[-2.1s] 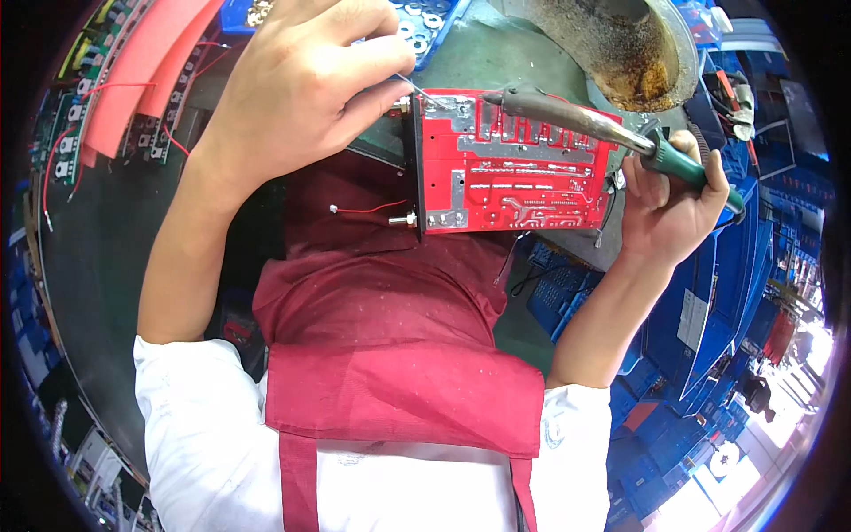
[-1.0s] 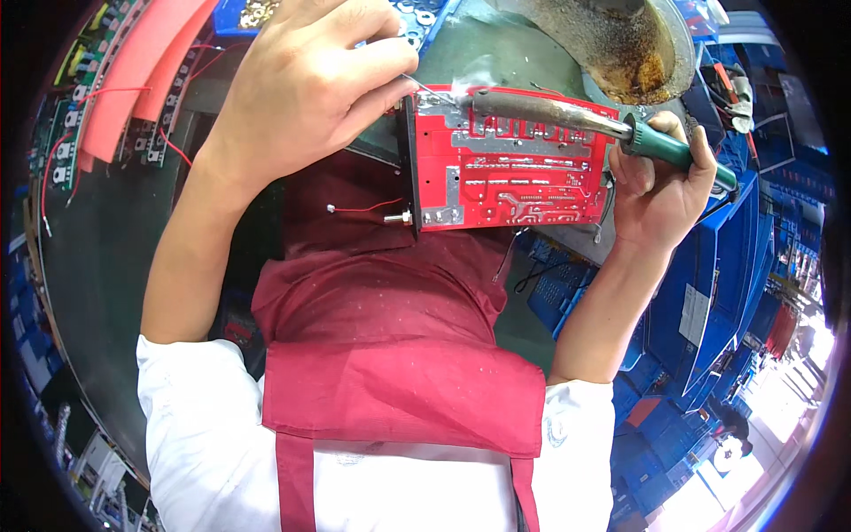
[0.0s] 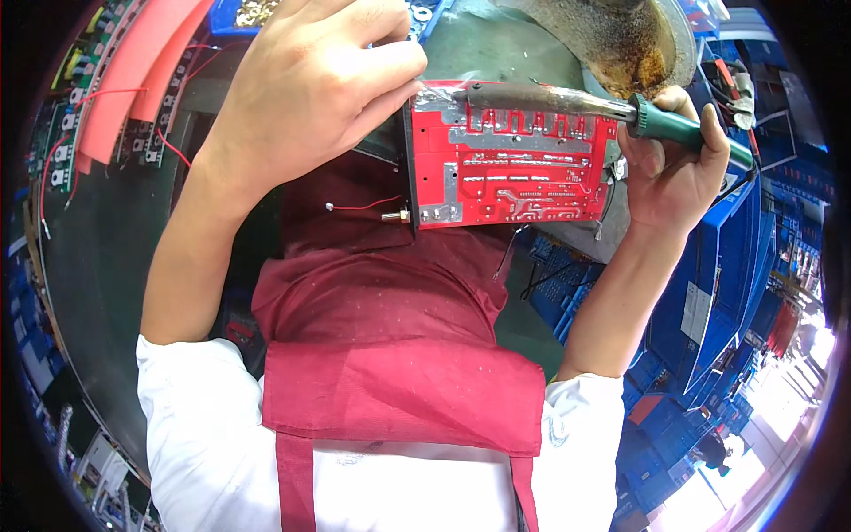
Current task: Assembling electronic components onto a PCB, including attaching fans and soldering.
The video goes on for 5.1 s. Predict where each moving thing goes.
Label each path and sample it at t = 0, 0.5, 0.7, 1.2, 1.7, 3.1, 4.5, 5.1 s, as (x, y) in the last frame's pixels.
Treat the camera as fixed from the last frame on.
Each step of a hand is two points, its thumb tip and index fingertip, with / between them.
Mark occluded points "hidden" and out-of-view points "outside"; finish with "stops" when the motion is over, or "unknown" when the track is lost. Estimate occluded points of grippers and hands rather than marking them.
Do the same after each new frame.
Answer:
green-handled soldering iron: (609, 109) (609, 107) (609, 107) (610, 110) (609, 105) (644, 170) (639, 164) (637, 157)
thin silver solder wire: (423, 85) (428, 85) (431, 86) (435, 88) hidden (507, 105) (516, 130) (516, 132)
right hand: (712, 113)/(661, 97) (711, 112)/(660, 98) (710, 113)/(660, 98) (713, 115)/(661, 97) (709, 115)/(662, 96) (724, 199)/(702, 183) (711, 171)/(684, 160) (709, 167)/(682, 154)

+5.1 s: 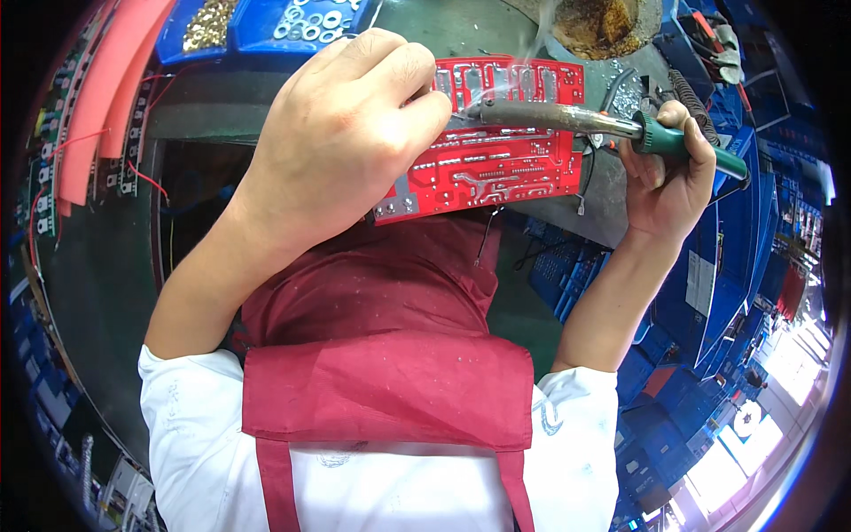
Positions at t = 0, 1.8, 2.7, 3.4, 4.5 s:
green-handled soldering iron: (612, 125) (625, 130) (638, 147) (626, 163) (626, 174)
thin silver solder wire: (456, 116) hidden (514, 110) (519, 108) (523, 106)
right hand: (697, 128)/(663, 116) (711, 141)/(682, 124) (711, 159)/(688, 148) (702, 190)/(678, 177) (690, 218)/(672, 189)

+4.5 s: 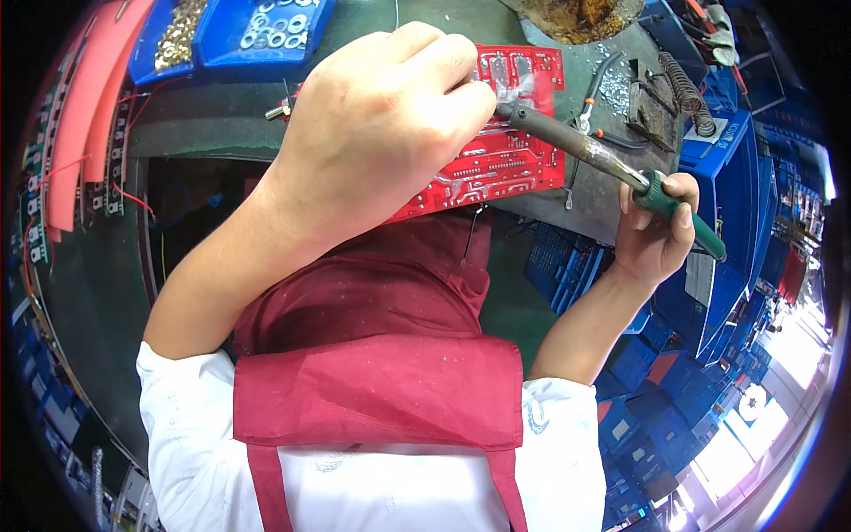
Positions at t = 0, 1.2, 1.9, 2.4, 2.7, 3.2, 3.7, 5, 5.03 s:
thin silver solder wire: (495, 101) (497, 100) (500, 100) (501, 98) (502, 100) (456, 57) (220, 20) (246, 51) (246, 52)
left hand: (446, 111)/(464, 95) (453, 110)/(471, 94) (453, 110)/(472, 94) (455, 110)/(473, 95) (456, 110)/(474, 97) (426, 62)/(442, 41) (210, 25)/(217, 6) (236, 54)/(240, 32) (236, 54)/(240, 32)
right hand: (688, 214)/(668, 183) (688, 198)/(666, 165) (678, 224)/(669, 187) (674, 224)/(664, 186) (674, 226)/(664, 188) (679, 212)/(667, 173) (680, 204)/(667, 170) stops

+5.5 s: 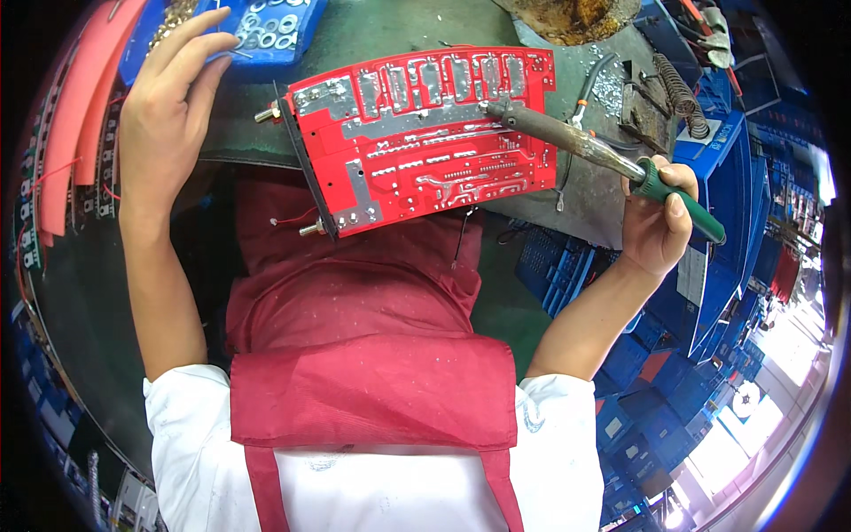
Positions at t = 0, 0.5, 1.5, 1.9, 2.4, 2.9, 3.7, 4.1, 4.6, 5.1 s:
green-handled soldering iron: (613, 160) (637, 166) (670, 176) stops
thin silver solder wire: (234, 52) (233, 44) (218, 22) stops
black and orange cutting pliers: (578, 117) (578, 117) (578, 117) (575, 111) (745, 171) (611, 153) (615, 152) (614, 258) (529, 267) (538, 285)
left hand: (220, 58)/(227, 33) (219, 53)/(225, 34) (213, 104)/(216, 77) (263, 160)/(255, 132) (298, 165)/(281, 120) (515, 242)/(517, 254) (503, 213)/(492, 206) (486, 272)/(440, 349) (414, 147)/(463, 333) (459, 181)/(457, 401)
right hand: (674, 204)/(662, 170) (693, 219)/(685, 185) (660, 225)/(647, 195) (594, 129)/(605, 121) (735, 197)/(721, 165) (638, 200)/(581, 160) (623, 234)/(580, 180) (608, 289)/(558, 285) (550, 275)/(509, 270) (535, 292)/(500, 294)

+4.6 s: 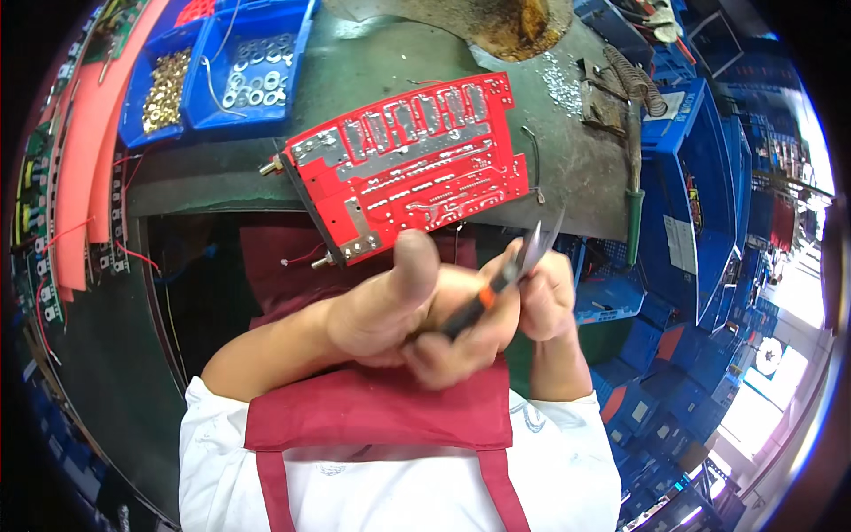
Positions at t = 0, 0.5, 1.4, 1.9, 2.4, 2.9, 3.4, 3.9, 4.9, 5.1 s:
black and orange cutting pliers: (511, 273) (530, 285) (511, 223) (529, 215) (515, 201) (563, 236) (543, 224) (494, 153) stops
left hand: (410, 203)/(466, 331) (445, 216)/(469, 388) (489, 276)/(460, 288) (490, 306)/(470, 260) (479, 256)/(466, 256) (497, 237)/(501, 258) (473, 275)/(494, 207) (451, 218)/(440, 113) (462, 222)/(458, 128) (462, 223)/(459, 129)
right hand: (533, 277)/(501, 278) (523, 292)/(497, 300) (520, 257)/(502, 278) (532, 262)/(513, 281) (523, 245)/(514, 275) (577, 285)/(523, 306) (508, 270)/(524, 245) (504, 206)/(537, 148) (505, 190)/(537, 155) (505, 189)/(535, 159)

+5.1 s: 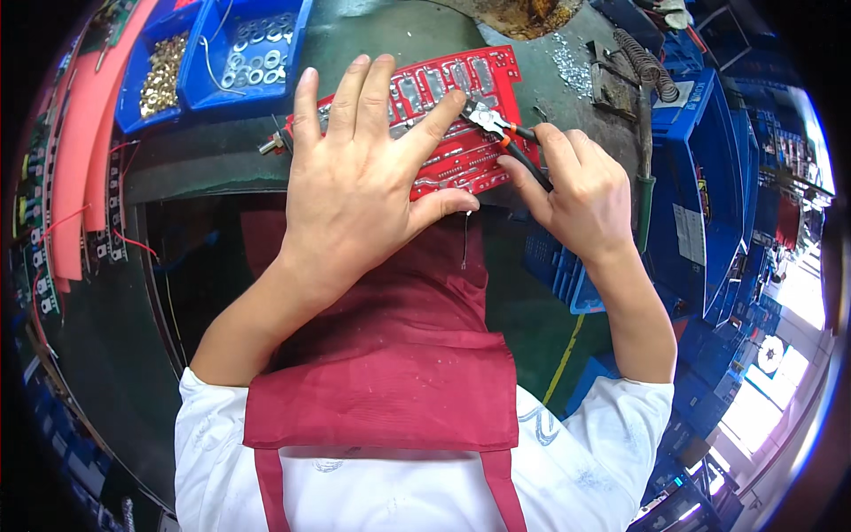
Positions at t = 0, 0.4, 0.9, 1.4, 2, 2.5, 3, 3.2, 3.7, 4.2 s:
black and orange cutting pliers: (493, 125) (554, 142) (445, 135) (442, 131) (449, 132) (540, 126) (374, 131) (371, 128) (363, 121) (524, 66)
left hand: (463, 199)/(458, 99) (428, 212)/(385, 92) (422, 219)/(388, 111) (421, 219)/(401, 119) (428, 218)/(409, 120) (359, 220)/(268, 126) (360, 214)/(298, 125) (360, 212)/(308, 125) (355, 207)/(317, 123) (359, 212)/(286, 115)
right hand: (508, 164)/(540, 133) (556, 179)/(552, 140) (484, 182)/(492, 102) (467, 182)/(491, 103) (475, 175)/(495, 116) (535, 176)/(542, 117) (429, 173)/(409, 93) (420, 171)/(406, 82) (410, 161)/(399, 84) (502, 141)/(488, 87)

